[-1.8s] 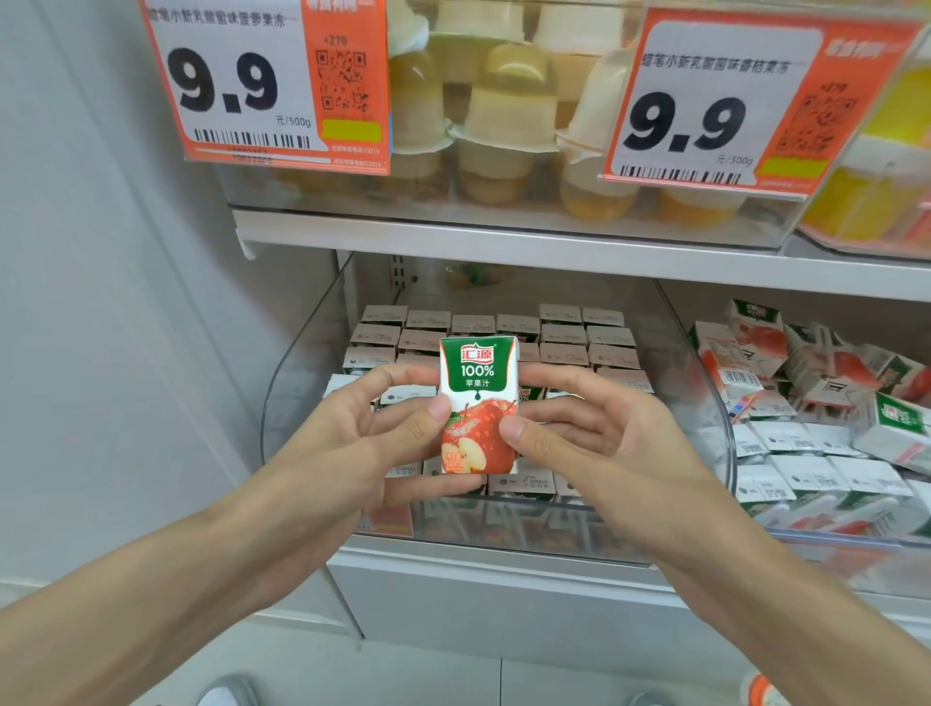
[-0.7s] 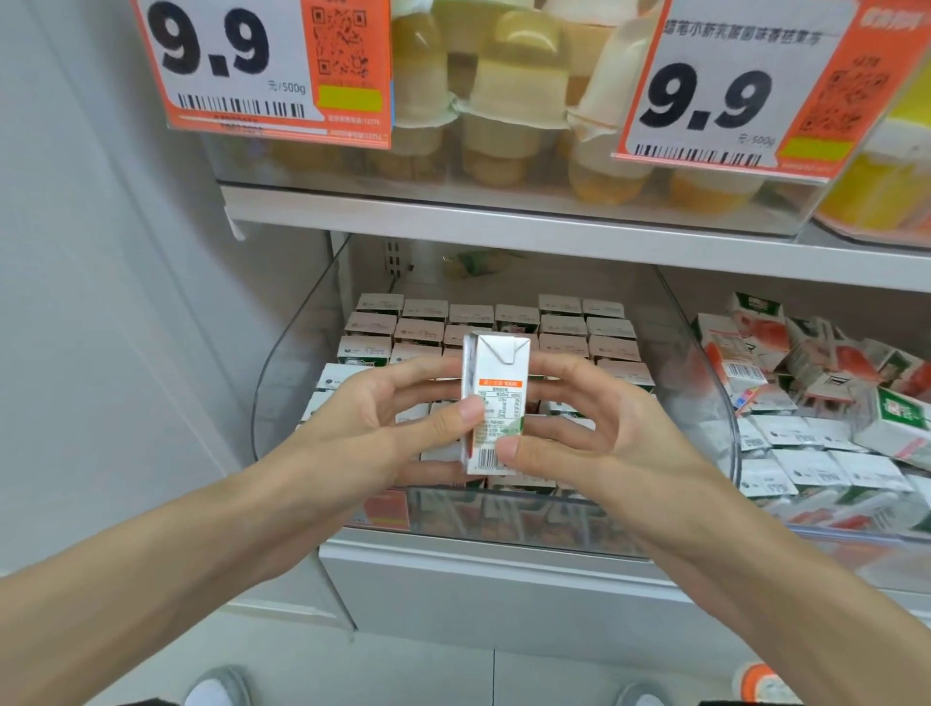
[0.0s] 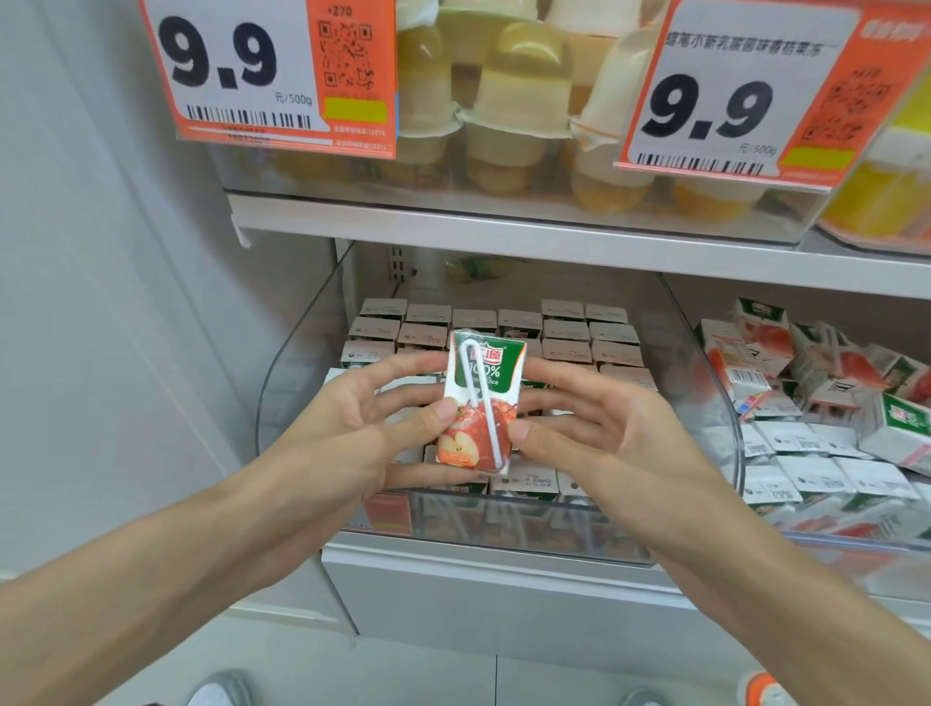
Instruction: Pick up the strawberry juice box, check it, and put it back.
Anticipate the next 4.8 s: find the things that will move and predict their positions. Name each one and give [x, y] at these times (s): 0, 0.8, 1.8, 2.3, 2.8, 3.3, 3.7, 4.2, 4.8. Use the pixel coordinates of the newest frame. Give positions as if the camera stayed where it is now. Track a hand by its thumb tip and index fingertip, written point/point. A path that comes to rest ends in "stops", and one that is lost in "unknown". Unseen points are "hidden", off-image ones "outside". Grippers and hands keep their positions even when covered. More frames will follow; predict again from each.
red-fruit juice box with green label: [482, 403] [496, 415] [482, 387] [490, 380] [496, 404] [495, 387] [475, 399] [475, 395] [471, 404]
left hand: [453, 408]/[463, 366] [472, 443]/[485, 382] [454, 392]/[469, 367] [458, 426]/[466, 371] [461, 434]/[472, 370] [450, 407]/[457, 336] [466, 444]/[469, 388] [468, 457]/[463, 394] [447, 387]/[478, 374]
right hand: [508, 431]/[502, 368] [524, 375]/[508, 383] [495, 425]/[509, 340] [506, 427]/[499, 347] [523, 369]/[492, 369] [515, 396]/[520, 323] [494, 439]/[487, 371] [498, 438]/[491, 368] [490, 445]/[485, 371]

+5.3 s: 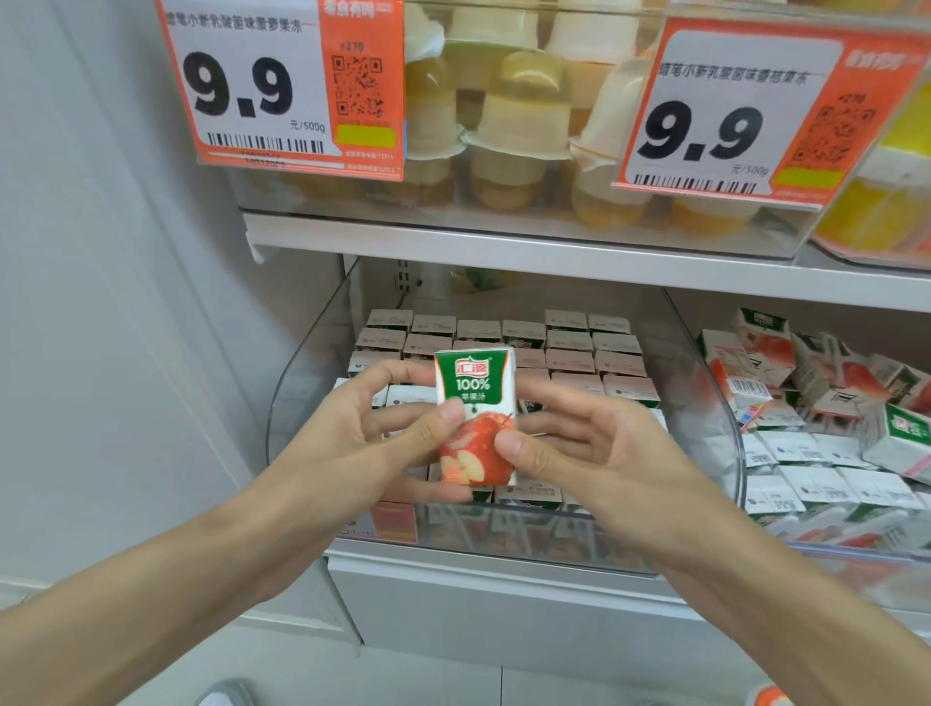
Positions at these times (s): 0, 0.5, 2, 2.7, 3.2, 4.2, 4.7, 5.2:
red-fruit juice box with green label: [476, 416] [478, 434] [503, 393] [525, 388] [524, 410] hidden hidden hidden
red-fruit juice box with green label: hidden hidden hidden hidden [577, 413] [570, 381] [525, 415] [479, 428]
left hand: [457, 412]/[454, 383] [507, 464]/[512, 400] [489, 438]/[481, 369] [516, 398]/[519, 349] [513, 413]/[525, 381] [573, 419]/[575, 353] [498, 399]/[543, 397] [459, 419]/[501, 394]
right hand: [504, 446]/[490, 387] [463, 501]/[467, 381] [522, 404]/[515, 350] [533, 393]/[541, 354] [587, 404]/[575, 380] [606, 371]/[602, 335] [565, 430]/[562, 422] [518, 448]/[526, 449]

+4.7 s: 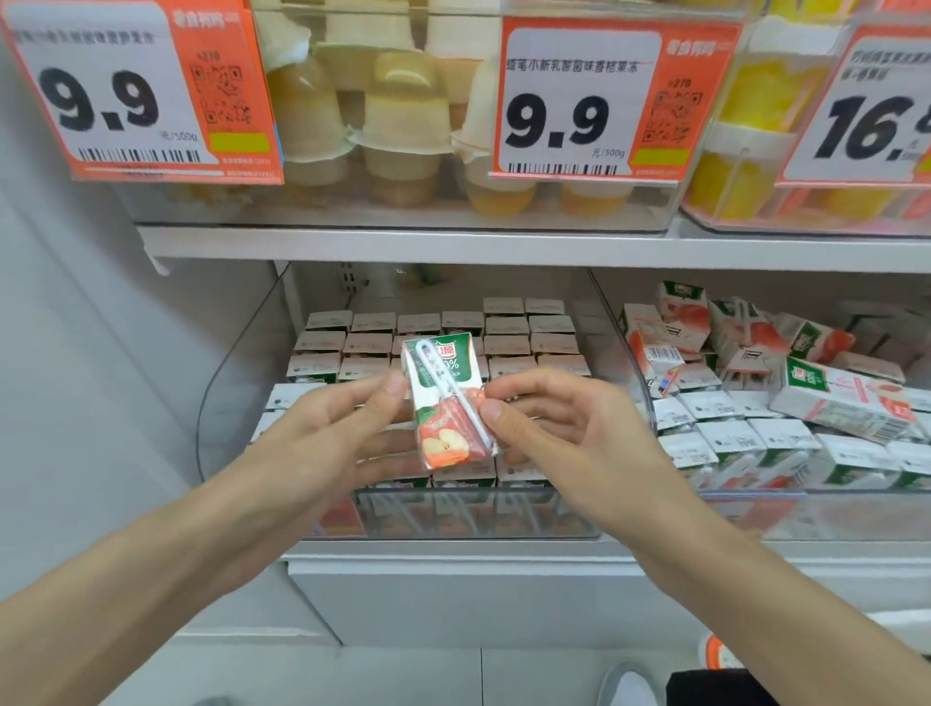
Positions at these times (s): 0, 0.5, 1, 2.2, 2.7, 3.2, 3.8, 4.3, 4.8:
red-fruit juice box with green label: [448, 400] [404, 417] [410, 414] [415, 424] [412, 406] [419, 427] [413, 425] [417, 417] [405, 424]
left hand: [416, 387]/[462, 381] [380, 410]/[424, 383] [393, 419]/[435, 372] [391, 405]/[425, 400] [394, 437]/[408, 394] [390, 424]/[412, 419] [391, 419]/[409, 379] [390, 420]/[416, 393] [392, 428]/[427, 413]
right hand: [483, 410]/[482, 403] [436, 432]/[445, 431] [441, 427]/[449, 419] [408, 464]/[410, 409] [426, 428]/[421, 400] [437, 427]/[437, 405] [413, 464]/[425, 419] [423, 450]/[426, 396] [406, 460]/[397, 409]

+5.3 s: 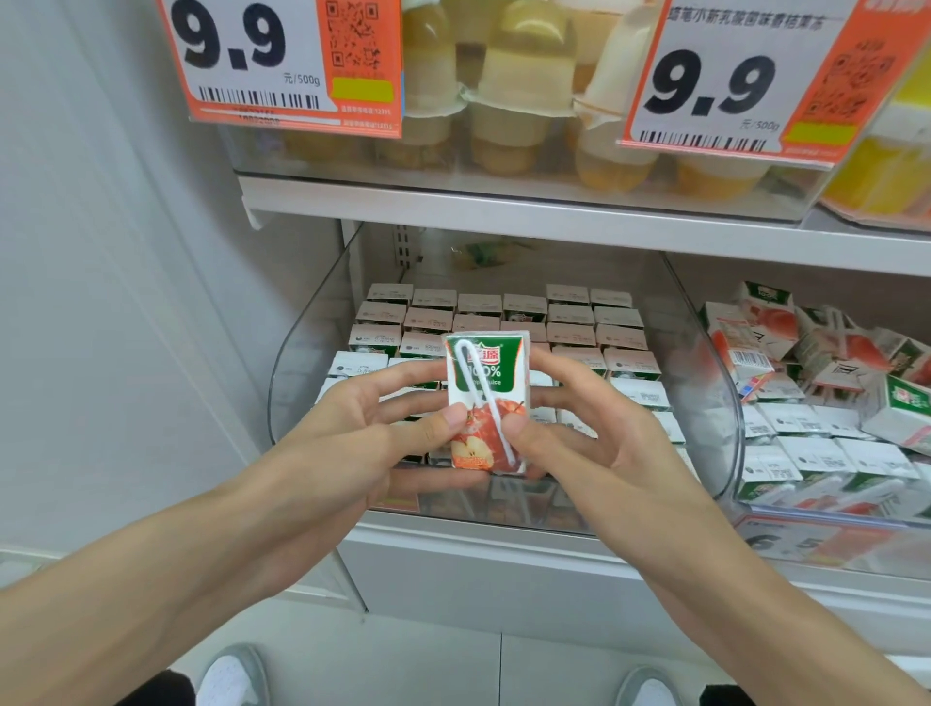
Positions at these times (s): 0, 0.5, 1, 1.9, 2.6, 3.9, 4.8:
red-fruit juice box with green label: [487, 402] [487, 406] [509, 391] [503, 412] [494, 387] [489, 378] [479, 383]
left hand: [465, 419]/[472, 373] [472, 416]/[475, 380] [490, 452]/[510, 348] [498, 447]/[508, 353] [483, 428]/[483, 346] [474, 392]/[496, 372] [461, 394]/[484, 362]
right hand: [507, 421]/[501, 352] [494, 438]/[488, 382] [501, 460]/[510, 361] [535, 373]/[505, 353] [521, 374]/[499, 344] [513, 417]/[513, 337] [491, 421]/[494, 381]

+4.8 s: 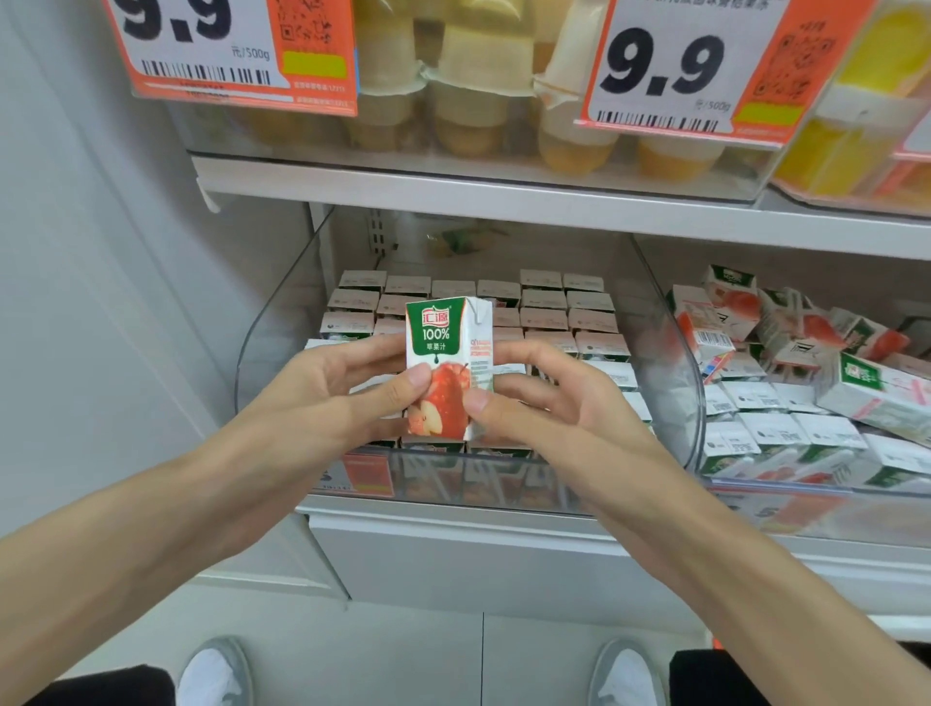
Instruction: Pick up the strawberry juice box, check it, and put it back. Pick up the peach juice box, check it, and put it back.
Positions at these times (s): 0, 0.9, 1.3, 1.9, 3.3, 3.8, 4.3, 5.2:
red-fruit juice box with green label: [448, 368] [456, 383] [458, 379] [466, 365] [580, 369] [580, 369] [580, 369] hidden
peach juice box with green label: [614, 374] [614, 374] [614, 374] [614, 374] [614, 374] [614, 374] [631, 351] [470, 389]
left hand: [431, 380]/[455, 348] [443, 379]/[464, 353] [429, 367]/[428, 366] [443, 404]/[426, 346] [552, 384]/[560, 352] [596, 391]/[593, 362] [609, 357]/[611, 319] [431, 378]/[461, 346]
right hand: [460, 405]/[465, 366] [459, 420]/[462, 353] [480, 396]/[466, 355] [477, 406]/[471, 341] [623, 365]/[601, 327] [631, 362]/[609, 321] [622, 357]/[620, 309] [499, 376]/[508, 339]

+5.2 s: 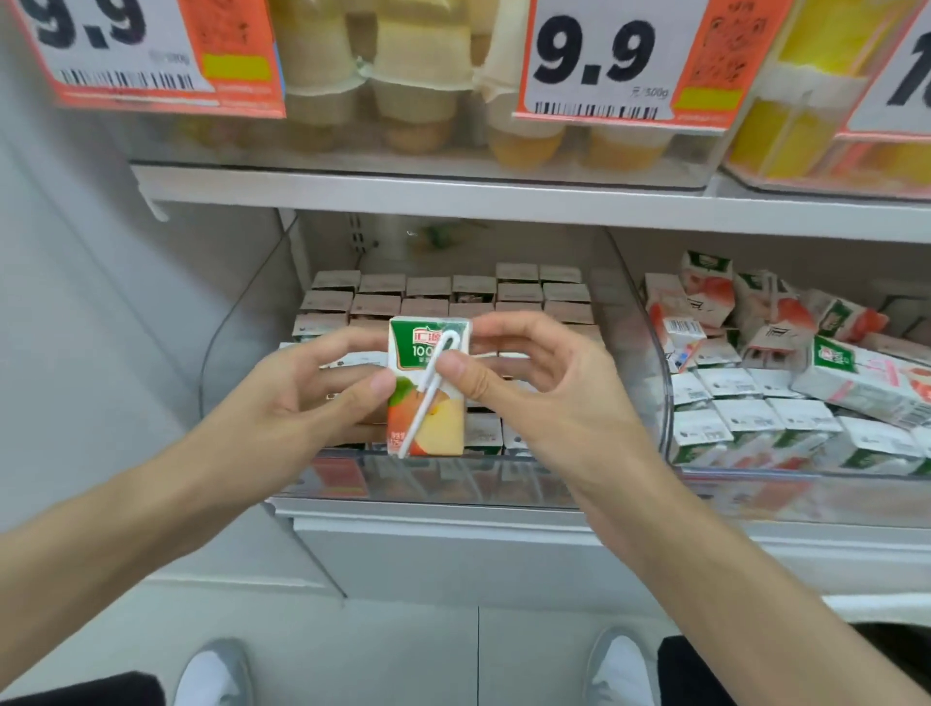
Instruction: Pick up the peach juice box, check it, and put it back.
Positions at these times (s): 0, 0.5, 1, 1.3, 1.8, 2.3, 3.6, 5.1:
peach juice box with green label: [428, 387] [430, 371] [408, 371] [415, 366] [410, 366] [419, 360] [408, 363] [433, 370]
left hand: [388, 378]/[421, 344] [387, 364]/[415, 333] [400, 366]/[433, 342] [393, 360]/[434, 350] [398, 372]/[425, 344] [384, 364]/[411, 337] [387, 347]/[427, 349] [392, 359]/[413, 324]
right hand: [453, 373]/[469, 335] [462, 363]/[467, 354] [414, 415]/[442, 348] [422, 393]/[421, 361] [428, 389]/[437, 353] [442, 380]/[451, 330] [417, 378]/[427, 323] [465, 326]/[440, 339]

